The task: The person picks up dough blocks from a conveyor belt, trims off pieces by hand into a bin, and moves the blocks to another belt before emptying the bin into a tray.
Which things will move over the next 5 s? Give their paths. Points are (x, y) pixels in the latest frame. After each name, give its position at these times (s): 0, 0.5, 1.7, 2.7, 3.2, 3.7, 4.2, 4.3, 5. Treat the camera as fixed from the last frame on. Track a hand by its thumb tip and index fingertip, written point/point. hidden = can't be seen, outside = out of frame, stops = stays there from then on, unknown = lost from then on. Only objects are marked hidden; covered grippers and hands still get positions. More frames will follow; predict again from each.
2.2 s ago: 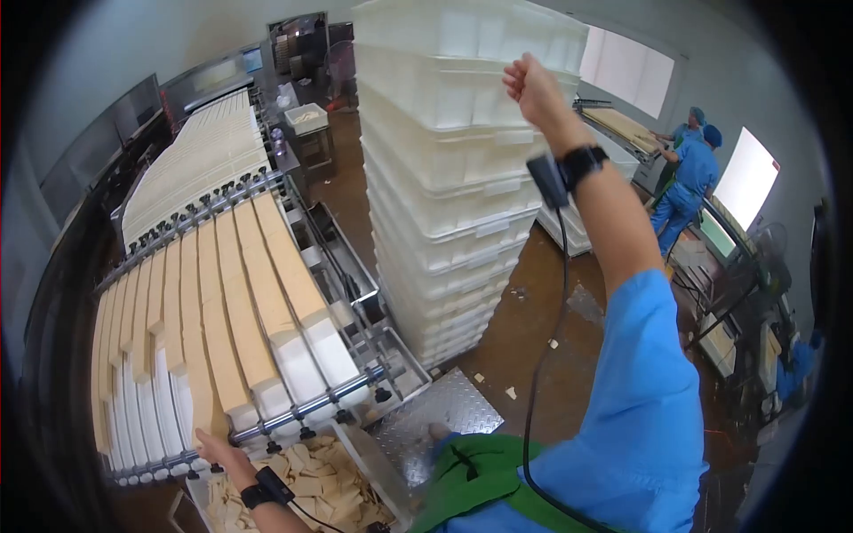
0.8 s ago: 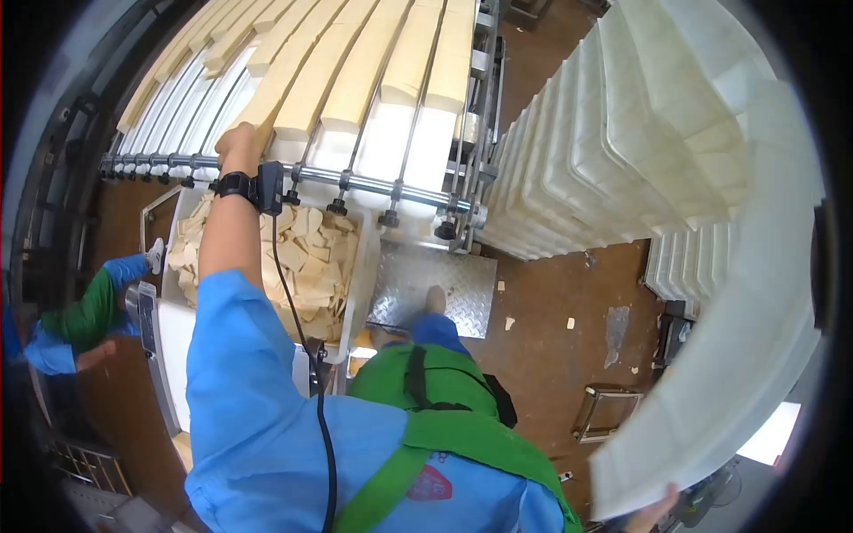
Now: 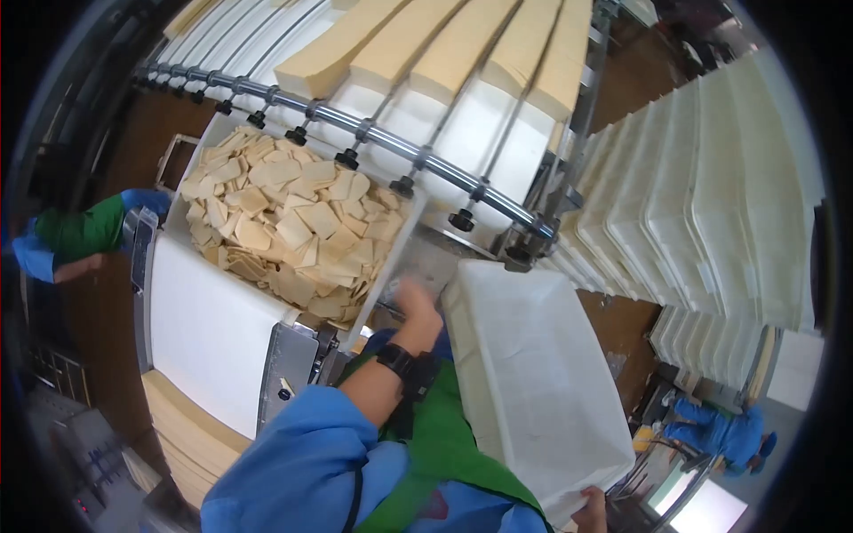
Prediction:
empty white plastic bin: (540, 380) (498, 321) (475, 291) (342, 244) (306, 224) (287, 233) stops
stack of white bins with dough scraps: (293, 224) (278, 219) (288, 206) (77, 280) stops
left hand: (400, 271)/(411, 272) (371, 280)/(379, 271) (370, 279)/(382, 269) (324, 344)/(303, 316) (330, 365)/(317, 343) (331, 358)/(311, 329) (327, 359)/(301, 328) stops
right hand: (585, 490)/(578, 481) (585, 416)/(584, 398) (565, 339)/(569, 339) (411, 269)/(420, 273) (365, 254)/(372, 258) (385, 254)/(384, 259) (292, 210)/(293, 207) (271, 196)/(270, 194) (389, 67)/(383, 67)

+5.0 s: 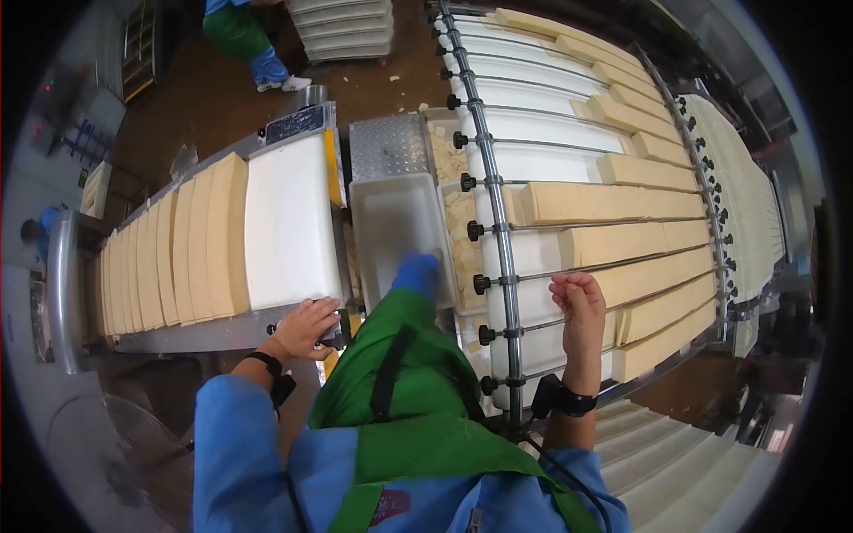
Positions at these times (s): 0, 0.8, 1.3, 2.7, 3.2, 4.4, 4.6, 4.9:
long dough block: (231, 235) (231, 235) (227, 233) (548, 160) (574, 161) hidden hidden hidden
long dough block: hidden (225, 238) (225, 238) (225, 238) (225, 238) (200, 246) (199, 248) (197, 241)
left hand: (328, 350)/(336, 316) (257, 297)/(218, 295) (248, 305)/(214, 290) (502, 161)/(511, 136) (357, 230)/(358, 205) (210, 306)/(185, 299) (208, 306)/(186, 298) (220, 302)/(195, 289)
right hand: (570, 283)/(568, 277) (342, 220)/(347, 203) (215, 185)/(229, 156) (571, 152)/(588, 145) (493, 170)/(488, 151) (186, 252)/(187, 226) (188, 206)/(199, 179) (196, 200)/(208, 171)

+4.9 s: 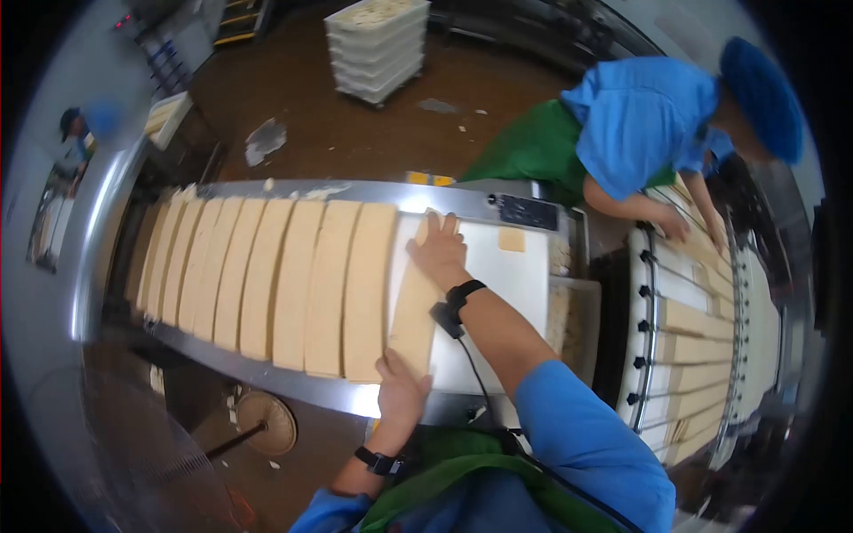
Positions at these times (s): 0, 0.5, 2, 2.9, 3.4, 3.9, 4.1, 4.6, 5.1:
long dough block: (418, 300) (530, 317) (648, 464) (662, 459) stops
long dough block: (368, 290) (368, 290) (368, 290) (368, 290) (384, 290) (477, 297) (523, 309) (634, 441) (646, 437)
left hand: (429, 378)/(387, 351) (506, 378)/(493, 343) (636, 413)/(639, 402) (395, 374)/(356, 365) (405, 372)/(360, 349) (455, 370)/(432, 327) (491, 363)/(483, 320) (608, 468)/(635, 464) (629, 451)/(638, 459)
right hand: (414, 243)/(436, 214) (569, 284)/(595, 281) (623, 489)/(631, 477) (568, 370)/(566, 354) (375, 237)/(393, 208) (511, 259)/(542, 247) (568, 287)/(596, 288) (675, 431)/(670, 438) (681, 423)/(678, 425)

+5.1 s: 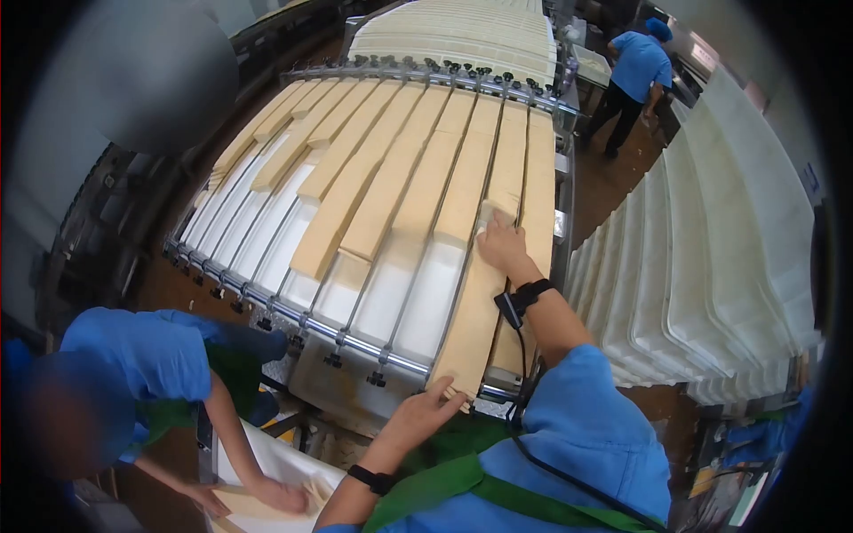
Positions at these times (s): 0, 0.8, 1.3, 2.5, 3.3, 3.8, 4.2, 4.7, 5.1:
long dough block: (476, 313) (481, 291) (486, 277) (486, 277) (486, 277) (486, 277) (486, 277) hidden hidden
long dough block: outside outside outside (266, 505) (402, 365) (433, 290) (422, 291) (422, 282) (426, 288)
flat dough slices: (317, 493) (317, 493) (317, 493) (317, 493) (317, 493) (317, 493) (317, 493) (313, 521) (308, 444)
left hand: (438, 413)/(461, 398) (416, 396)/(418, 384) (293, 525)/(278, 527) outside (383, 452)/(363, 434) (407, 384)/(396, 352) (321, 432)/(298, 417) (316, 526)/outside (316, 472)/(299, 474)
right hand: (484, 234)/(492, 228) (448, 252)/(473, 222) (278, 429)/(269, 404) (227, 494)/(212, 462) (416, 286)/(439, 272) (399, 338)/(398, 326) (400, 368)/(390, 370) (408, 372)/(389, 366) (407, 369)/(391, 363)

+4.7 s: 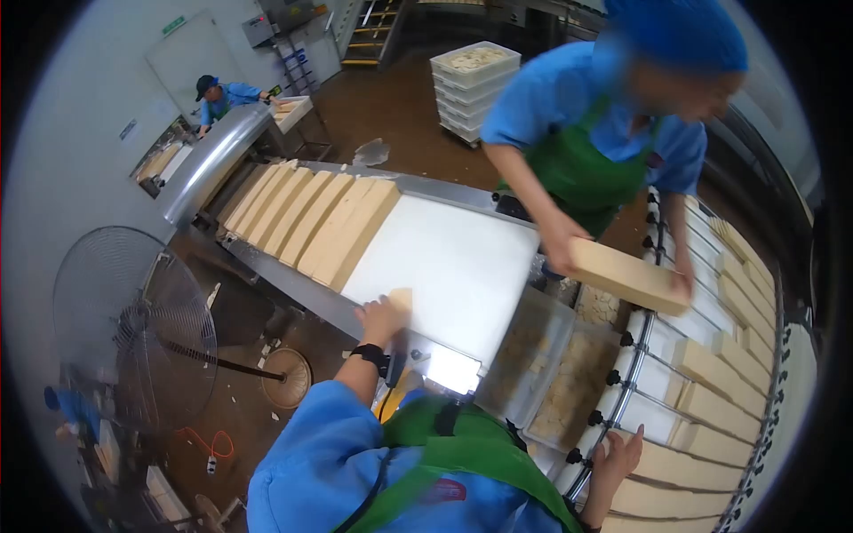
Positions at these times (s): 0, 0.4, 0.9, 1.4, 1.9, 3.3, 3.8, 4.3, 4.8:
short dough block: hidden hidden hidden hidden hidden (348, 262) (439, 298) (471, 309) (639, 379)
flat dough slices: (400, 301) (505, 325) hidden hidden hidden hidden hidden hidden hidden
left hand: (407, 313)/(386, 301) (496, 343)/(491, 322) (484, 363)/(497, 358) (487, 362)/(500, 355) (488, 363)/(495, 359) (342, 280)/(357, 242) (437, 307)/(418, 278) (454, 312)/(459, 300) (611, 390)/(608, 391)
right hand: (600, 452)/(611, 438) (601, 451)/(612, 438) (608, 451)/(619, 436) (613, 450)/(620, 436) (612, 452)/(615, 435) (503, 391)/(511, 380) (460, 315)/(469, 311) (476, 327)/(491, 316) (645, 391)/(673, 394)

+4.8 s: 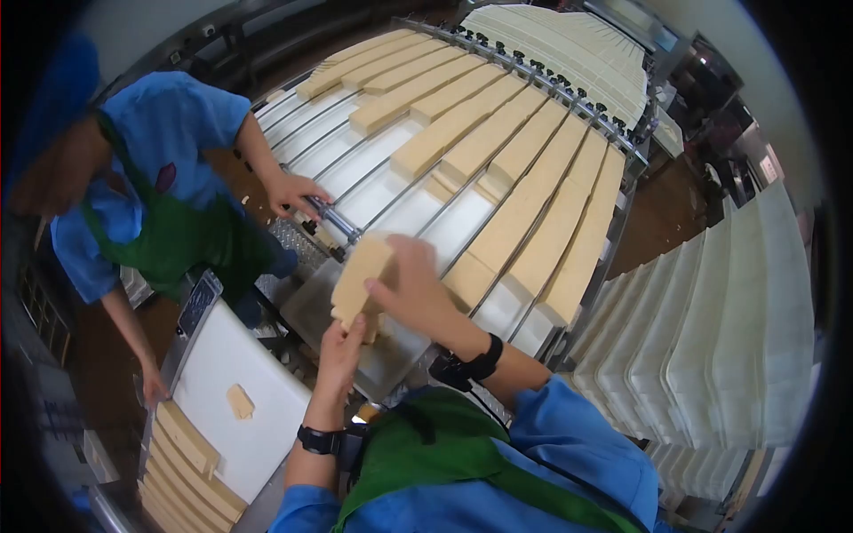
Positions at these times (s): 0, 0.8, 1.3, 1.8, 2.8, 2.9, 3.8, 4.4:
short dough block: (360, 281) (464, 212) (484, 193) (479, 192) hidden hidden hidden hidden
small dough piece: hidden hidden (450, 233) (354, 325) hidden hidden hidden hidden
thin dough slice: hidden hidden (238, 467) (238, 467) (252, 428) (268, 409) hidden hidden
left hand: (362, 315)/(368, 311) (457, 223)/(447, 230) (449, 229)/(451, 230) (355, 328)/(355, 318) (277, 423)/(262, 419) (302, 408)/(278, 393) (323, 409)/(320, 393) (227, 497)/(219, 500)
right hand: (373, 282)/(394, 242) (483, 187)/(491, 184) (483, 184)/(504, 171) (476, 199)/(474, 173) (364, 282)/(360, 256) (366, 282)/(360, 256) (370, 286)/(367, 271) (368, 270)/(370, 258)

